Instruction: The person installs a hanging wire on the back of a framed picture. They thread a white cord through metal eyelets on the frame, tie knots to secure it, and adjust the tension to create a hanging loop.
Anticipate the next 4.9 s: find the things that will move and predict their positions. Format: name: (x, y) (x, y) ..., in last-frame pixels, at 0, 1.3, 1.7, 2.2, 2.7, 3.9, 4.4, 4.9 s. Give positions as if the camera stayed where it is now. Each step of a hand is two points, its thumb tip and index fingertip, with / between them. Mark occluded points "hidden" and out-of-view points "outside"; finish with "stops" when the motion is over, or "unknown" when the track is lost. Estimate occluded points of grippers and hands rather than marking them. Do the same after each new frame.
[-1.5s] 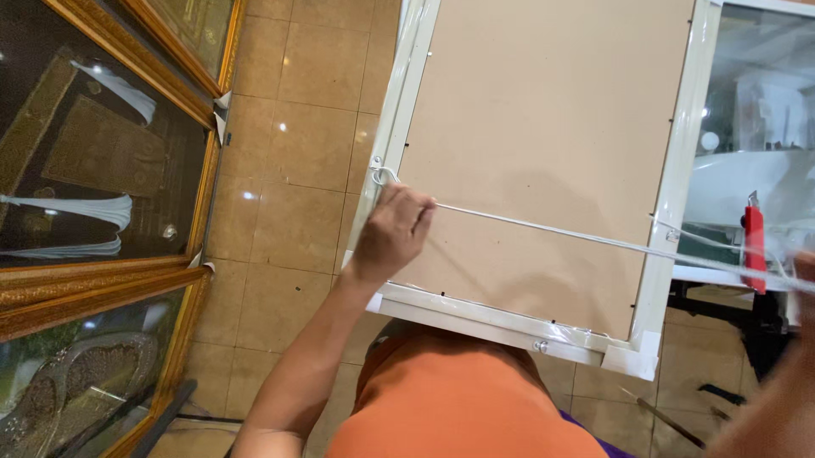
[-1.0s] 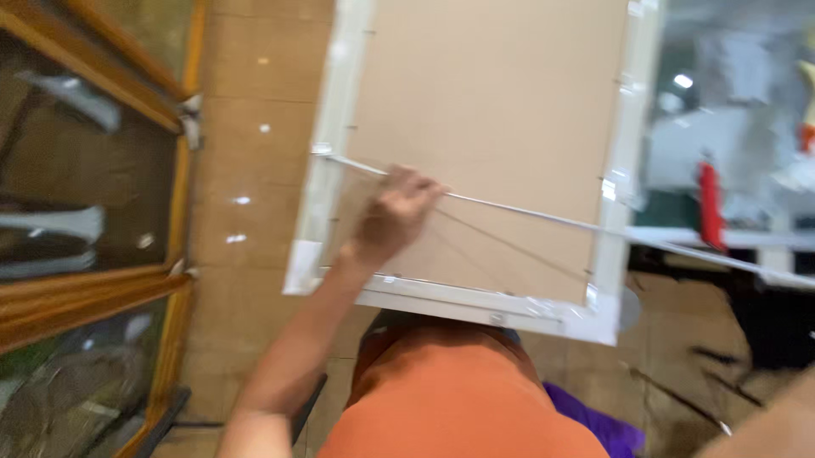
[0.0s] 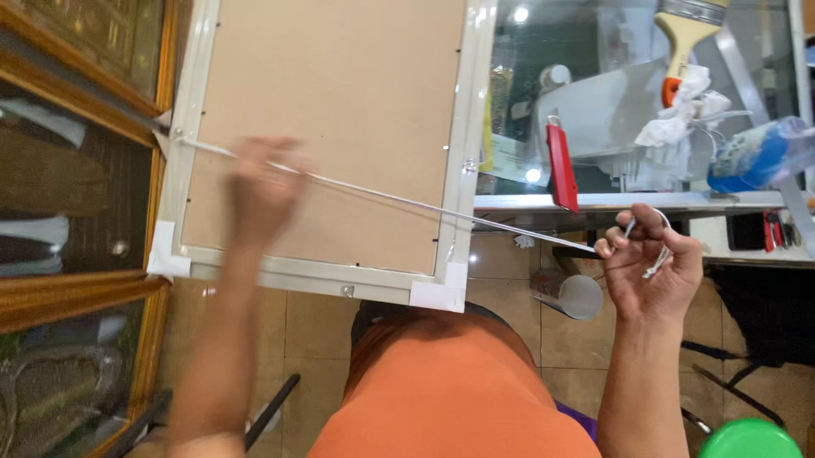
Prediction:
white cord: (420, 205) (571, 230) (566, 231) (565, 233) (559, 228) (410, 178) (368, 169) (399, 162)
left hand: (309, 169)/(297, 149) (810, 323)/(807, 317) (803, 317)/(806, 311) (793, 318)/(796, 312) (776, 318)/(765, 311) (174, 129)/(171, 122) (296, 145)/(295, 130) (464, 235)/(476, 228)
right hand: (676, 236)/(642, 212) (809, 322)/outside (797, 322)/(801, 319) (792, 322)/(785, 309) (790, 326)/(785, 313) (662, 196)/(653, 205) (497, 172)/(497, 175) (476, 239)/(476, 242)

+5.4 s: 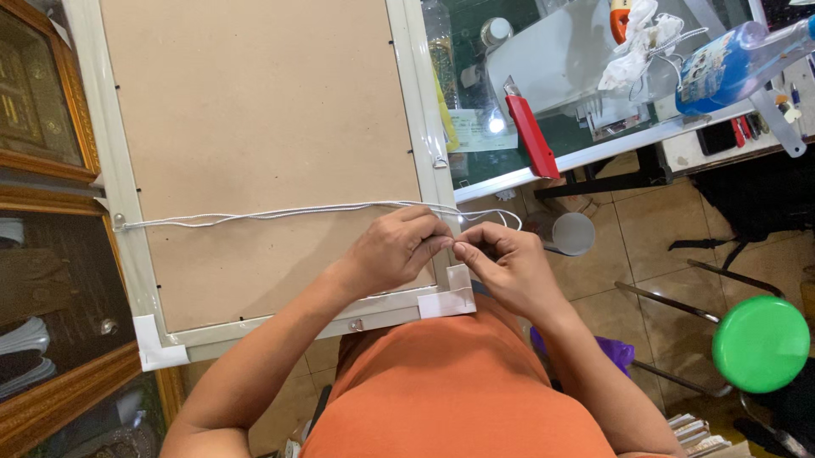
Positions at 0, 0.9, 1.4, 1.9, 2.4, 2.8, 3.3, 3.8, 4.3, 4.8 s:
white cord: (344, 206) (340, 203) (332, 200) (333, 200) (337, 202) (337, 201) (327, 199) (218, 195) (285, 216) (311, 237)
left hand: (446, 241)/(444, 234) (415, 160)/(413, 156) (397, 154)/(408, 152) (394, 158)/(406, 159) (401, 160)/(412, 163) (410, 160)/(418, 156) (396, 149)/(397, 142) (161, 126)/(179, 90) (285, 241)/(268, 207) (284, 260)/(293, 249)
right hand: (460, 246)/(458, 245) (407, 199)/(412, 194) (406, 175)/(412, 180) (409, 175)/(414, 181) (408, 170)/(412, 175) (406, 166)/(413, 165) (400, 179)/(416, 172) (290, 136)/(297, 137) (292, 277)/(299, 282) (294, 325)/(284, 309)

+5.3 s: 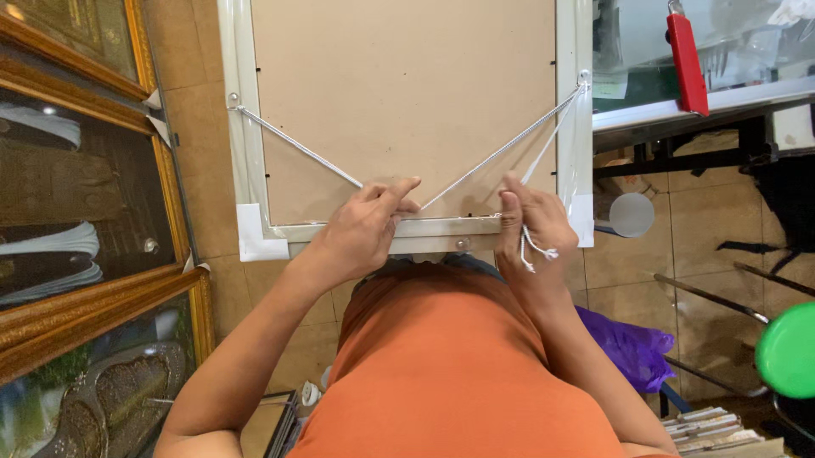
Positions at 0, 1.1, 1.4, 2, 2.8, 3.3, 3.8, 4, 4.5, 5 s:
white cord: (452, 186) (452, 194) (453, 191) (451, 185) (433, 188) (440, 188) (376, 155) (411, 169) (438, 160) (429, 143)
left hand: (393, 219)/(418, 177) (413, 211)/(430, 178) (517, 125)/(514, 137) (427, 195)/(430, 193) (500, 127)/(493, 140) (539, 116)/(533, 127) (545, 126)/(538, 130) (542, 126)/(543, 119) (557, 122)/(556, 115) (563, 108)/(565, 114)
right hand: (508, 193)/(510, 174) (500, 172)/(489, 170) (511, 170)/(499, 169) (492, 171)/(479, 169) (484, 175)/(470, 169) (498, 182)/(482, 182) (610, 81)/(614, 74) (571, 48)/(570, 39) (527, 61)/(511, 37) (570, 125)/(602, 103)

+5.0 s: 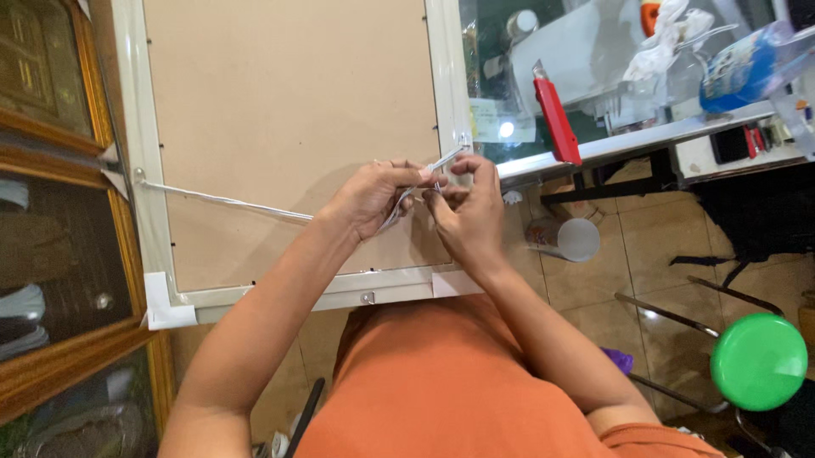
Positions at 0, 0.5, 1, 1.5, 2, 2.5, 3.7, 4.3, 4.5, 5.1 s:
white cord: (299, 216) (307, 220) (309, 217) (321, 221) (318, 219) (311, 217) stops
left hand: (424, 172)/(429, 176) (425, 194)/(426, 202) (417, 190)/(419, 188) (417, 195)/(419, 195) (422, 182)/(419, 186) (417, 180)/(410, 188) (416, 184)/(414, 188) (417, 189)/(414, 191) (416, 190)/(413, 186) (409, 188)/(406, 187)
right hand: (426, 189)/(452, 167) (438, 189)/(431, 189) (441, 198)/(441, 210) (406, 126)/(409, 135) (438, 144)/(441, 153) (432, 178)/(429, 166) (431, 191)/(421, 194) (444, 189)/(442, 201) (446, 204)/(449, 214) (441, 245)/(446, 250)

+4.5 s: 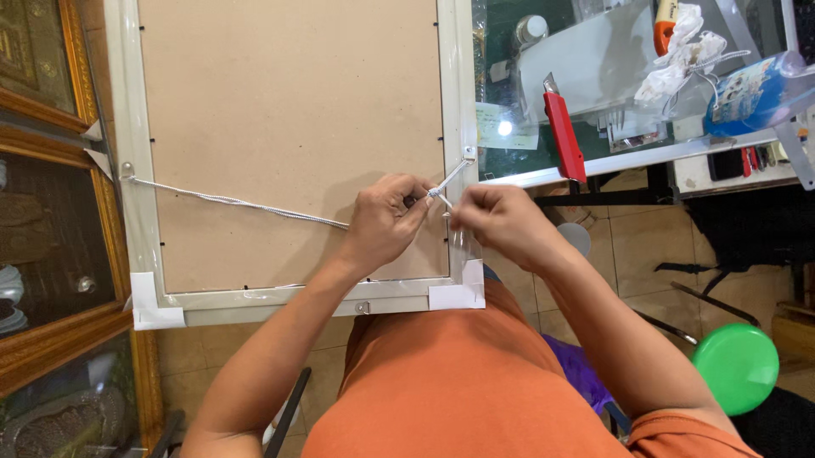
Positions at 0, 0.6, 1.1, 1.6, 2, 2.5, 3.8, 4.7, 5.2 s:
right hand: (457, 215)/(459, 225) (451, 257)/(454, 261) (438, 199)/(430, 211) (431, 142)/(435, 157) (417, 125)/(420, 145) (444, 191)/(434, 196) (444, 162)/(453, 186) (438, 135)/(442, 147) (455, 185)/(454, 189)

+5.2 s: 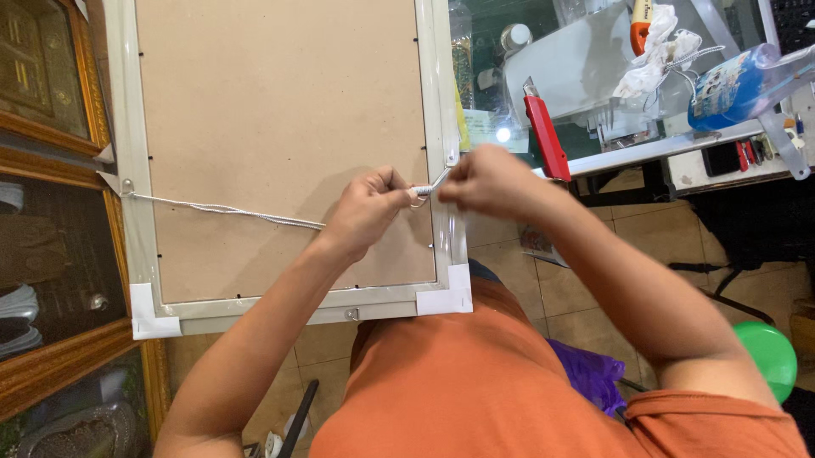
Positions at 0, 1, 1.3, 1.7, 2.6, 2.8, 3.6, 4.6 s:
left hand: (414, 194)/(408, 201) (405, 206)/(411, 201) (410, 201)/(422, 190) (406, 180)/(400, 189) (412, 167)/(404, 174) (411, 166)/(405, 174) (413, 171)/(409, 177) (413, 178)/(413, 184)
right hand: (441, 188)/(442, 193) (415, 150)/(423, 160) (439, 156)/(437, 156) (438, 187)/(439, 177) (436, 170)/(441, 168) (433, 173)/(438, 176) (444, 176)/(448, 172) (453, 181)/(448, 173)

